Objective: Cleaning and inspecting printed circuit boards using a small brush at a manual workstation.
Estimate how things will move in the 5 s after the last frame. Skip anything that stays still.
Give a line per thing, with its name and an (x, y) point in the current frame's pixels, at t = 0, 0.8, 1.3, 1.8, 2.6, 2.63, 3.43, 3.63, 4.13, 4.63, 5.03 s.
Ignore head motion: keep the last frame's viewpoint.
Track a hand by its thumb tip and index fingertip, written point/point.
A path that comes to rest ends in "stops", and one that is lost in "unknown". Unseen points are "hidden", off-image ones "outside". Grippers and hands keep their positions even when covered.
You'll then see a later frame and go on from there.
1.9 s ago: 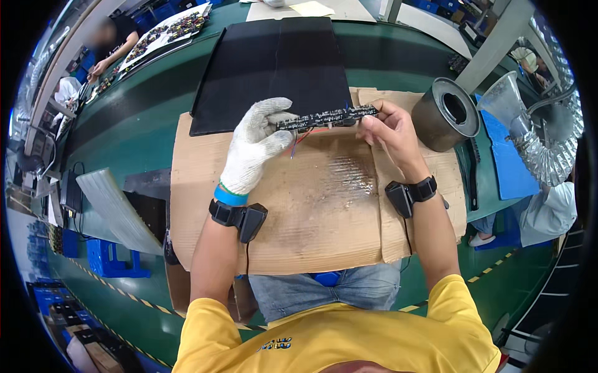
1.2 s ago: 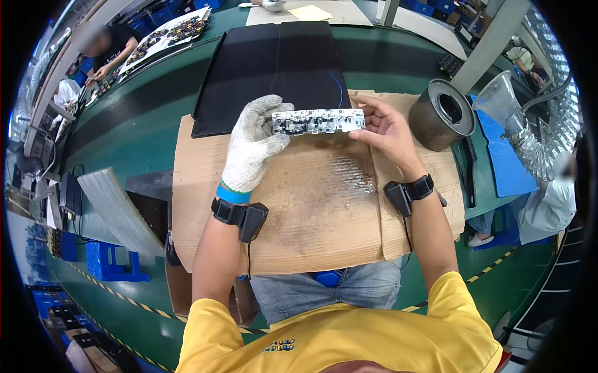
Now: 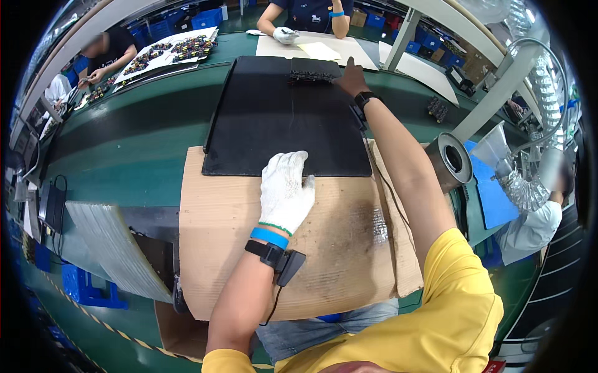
narrow black circuit board with wires: (435, 107) (435, 107) (435, 107) (435, 107) (435, 107) (435, 107) (435, 107) (435, 107) (435, 107) (401, 102) (371, 99)
narrow black circuit board with wires: (441, 111) (441, 111) (441, 111) (441, 111) (441, 111) (441, 111) (441, 111) (441, 111) (441, 111) (403, 110) (368, 110)
left hand: (308, 176)/(305, 155) (308, 173)/(305, 158) (308, 172)/(305, 159) (304, 171)/(303, 160) (306, 171)/(306, 164) (306, 170)/(305, 163) (312, 172)/(312, 165) (314, 171)/(314, 164) (323, 176)/(326, 171) (347, 188)/(348, 187) (292, 140)/(297, 146)
right hand: (332, 80)/(350, 58) (404, 142)/(355, 142) (398, 156)/(380, 170) (378, 149)/(387, 165) (378, 154)/(381, 172) (377, 155)/(382, 175) (383, 153)/(378, 160) (376, 156)/(368, 145) (374, 99)/(395, 93) (407, 84)/(420, 86) (393, 147)/(391, 85)

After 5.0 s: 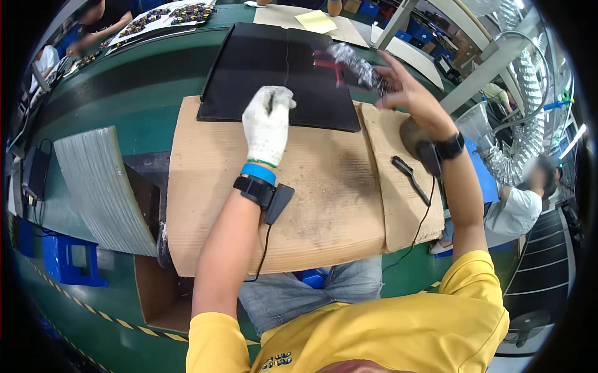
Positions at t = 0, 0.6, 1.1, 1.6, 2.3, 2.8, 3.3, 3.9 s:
narrow black circuit board with wires: (360, 63) (334, 166) (334, 166) (334, 166) (334, 166) (334, 166) (335, 176) (330, 178)
narrow black circuit board with wires: (357, 72) (337, 188) (337, 188) (337, 188) (337, 188) (337, 188) (341, 196) (336, 196)
small black brush: (412, 180) (412, 180) (464, 162) (444, 139) (453, 131) (454, 143) (359, 194) (363, 180)
left hand: (285, 90)/(289, 97) (311, 122)/(309, 126) (309, 125)/(305, 129) (311, 124)/(305, 129) (311, 125)/(307, 131) (318, 137)/(311, 127) (316, 221)/(308, 165) (315, 217)/(297, 156)
right hand: (379, 104)/(379, 54) (408, 184)/(419, 159) (459, 174)/(459, 170) (448, 143)/(446, 140) (457, 145)/(456, 142) (460, 150)/(457, 146) (368, 204)/(366, 194) (365, 195)/(356, 177)

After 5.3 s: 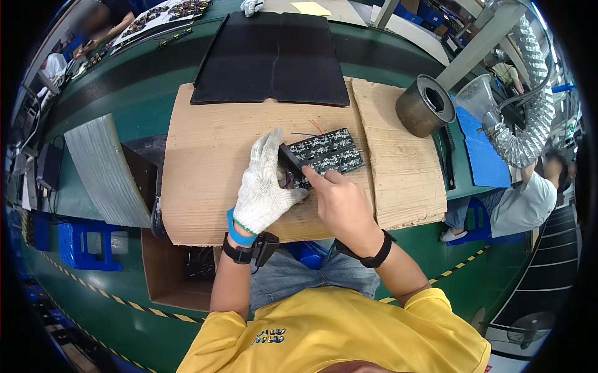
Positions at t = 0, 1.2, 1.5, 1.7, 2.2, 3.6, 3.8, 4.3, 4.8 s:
small black brush: (301, 171) (342, 154) (351, 145) (312, 195) (321, 189) (322, 189) (343, 175) (360, 165) (404, 160)
left hand: (303, 189)/(278, 129) (302, 191)/(282, 132) (299, 194)/(285, 135) (298, 194)/(288, 137) (299, 195)/(290, 140) (300, 195)/(292, 139) (299, 195)/(290, 139) (299, 194)/(293, 141) (307, 195)/(284, 129)
right hand: (322, 189)/(308, 169) (356, 172)/(347, 154) (362, 170)/(353, 149) (340, 215)/(325, 195) (345, 212)/(330, 191) (352, 209)/(340, 188) (361, 198)/(350, 175) (376, 189)/(368, 168) (409, 170)/(410, 159)

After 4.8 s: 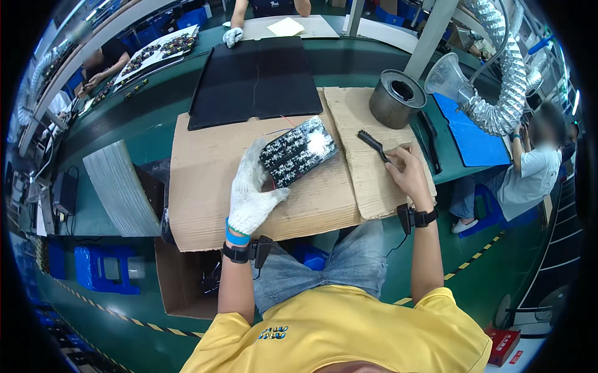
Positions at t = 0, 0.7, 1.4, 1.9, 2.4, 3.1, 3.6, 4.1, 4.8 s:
narrow black circuit board with wires: (293, 143) (296, 179) (247, 179) (223, 199) (225, 211) (117, 194) (121, 192) (111, 205) (156, 259)
narrow black circuit board with wires: (304, 161) (322, 178) (321, 163) stops
left hand: (290, 193)/(264, 141) (307, 194)/(300, 174) (258, 190)/(251, 175) (212, 196)/(213, 193) (217, 217)/(215, 206) (128, 199)/(126, 200) (129, 201)/(125, 203) (112, 209)/(116, 213) (155, 273)/(147, 263)
right hand: (390, 162)/(389, 152) (314, 183)/(311, 169) (318, 172)/(323, 160) (313, 163)/(321, 144) (238, 233)/(231, 226) (242, 212)/(237, 199) (246, 216)/(238, 206) (245, 213)/(238, 203) (179, 246)/(179, 238)

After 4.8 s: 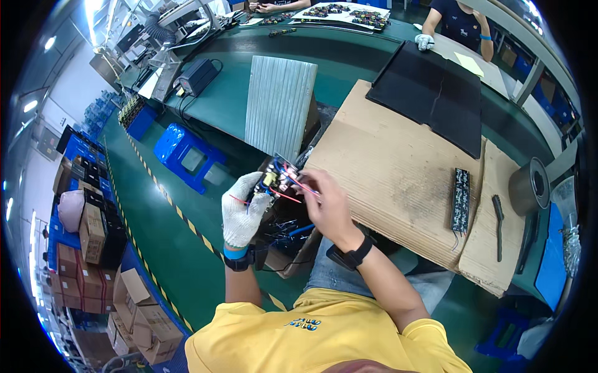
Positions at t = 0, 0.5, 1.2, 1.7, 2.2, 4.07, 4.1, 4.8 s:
narrow black circuit board with wires: (278, 180) (296, 186) (271, 115) (269, 118) (269, 122) (494, 145) (492, 133) (471, 79)
left hand: (269, 190)/(264, 177) (280, 186)/(275, 165) (277, 110)/(269, 115) (272, 113)/(265, 118) (270, 117)/(266, 123) (471, 147)/(472, 144) (470, 144)/(470, 142) (469, 159)/(466, 158)
right hand: (309, 184)/(314, 177) (319, 193)/(312, 182) (382, 188)/(380, 187) (381, 196)/(379, 196) (381, 194)/(380, 193) (486, 167)/(479, 148) (486, 159)/(480, 140) (479, 87)/(481, 83)

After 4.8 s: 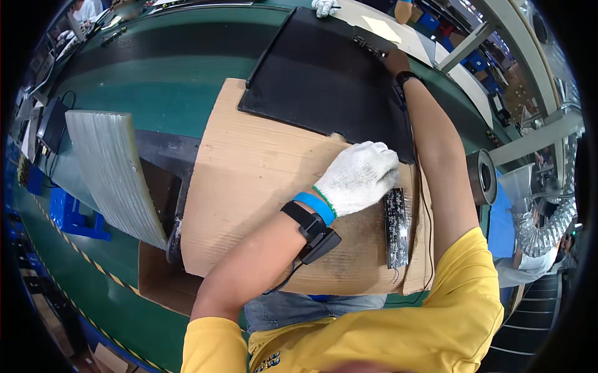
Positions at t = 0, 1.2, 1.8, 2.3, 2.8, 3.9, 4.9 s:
narrow black circuit board with wires: (373, 49) (409, 64) hidden hidden hidden hidden hidden
narrow black circuit board with wires: (396, 228) (294, 271) (108, 204) (107, 202) (108, 201) (211, 325) (234, 285)
left hand: (393, 174)/(388, 171) (279, 250)/(292, 232) (111, 192)/(103, 185) (115, 194)/(98, 190) (115, 194)/(98, 192) (190, 305)/(196, 284) (168, 320)/(177, 287)
right hand: (378, 55)/(381, 49) (321, 281)/(314, 282) (329, 256)/(325, 247) (332, 257)/(328, 250) (333, 256)/(329, 250) (229, 333)/(227, 325) (258, 307)/(252, 285)

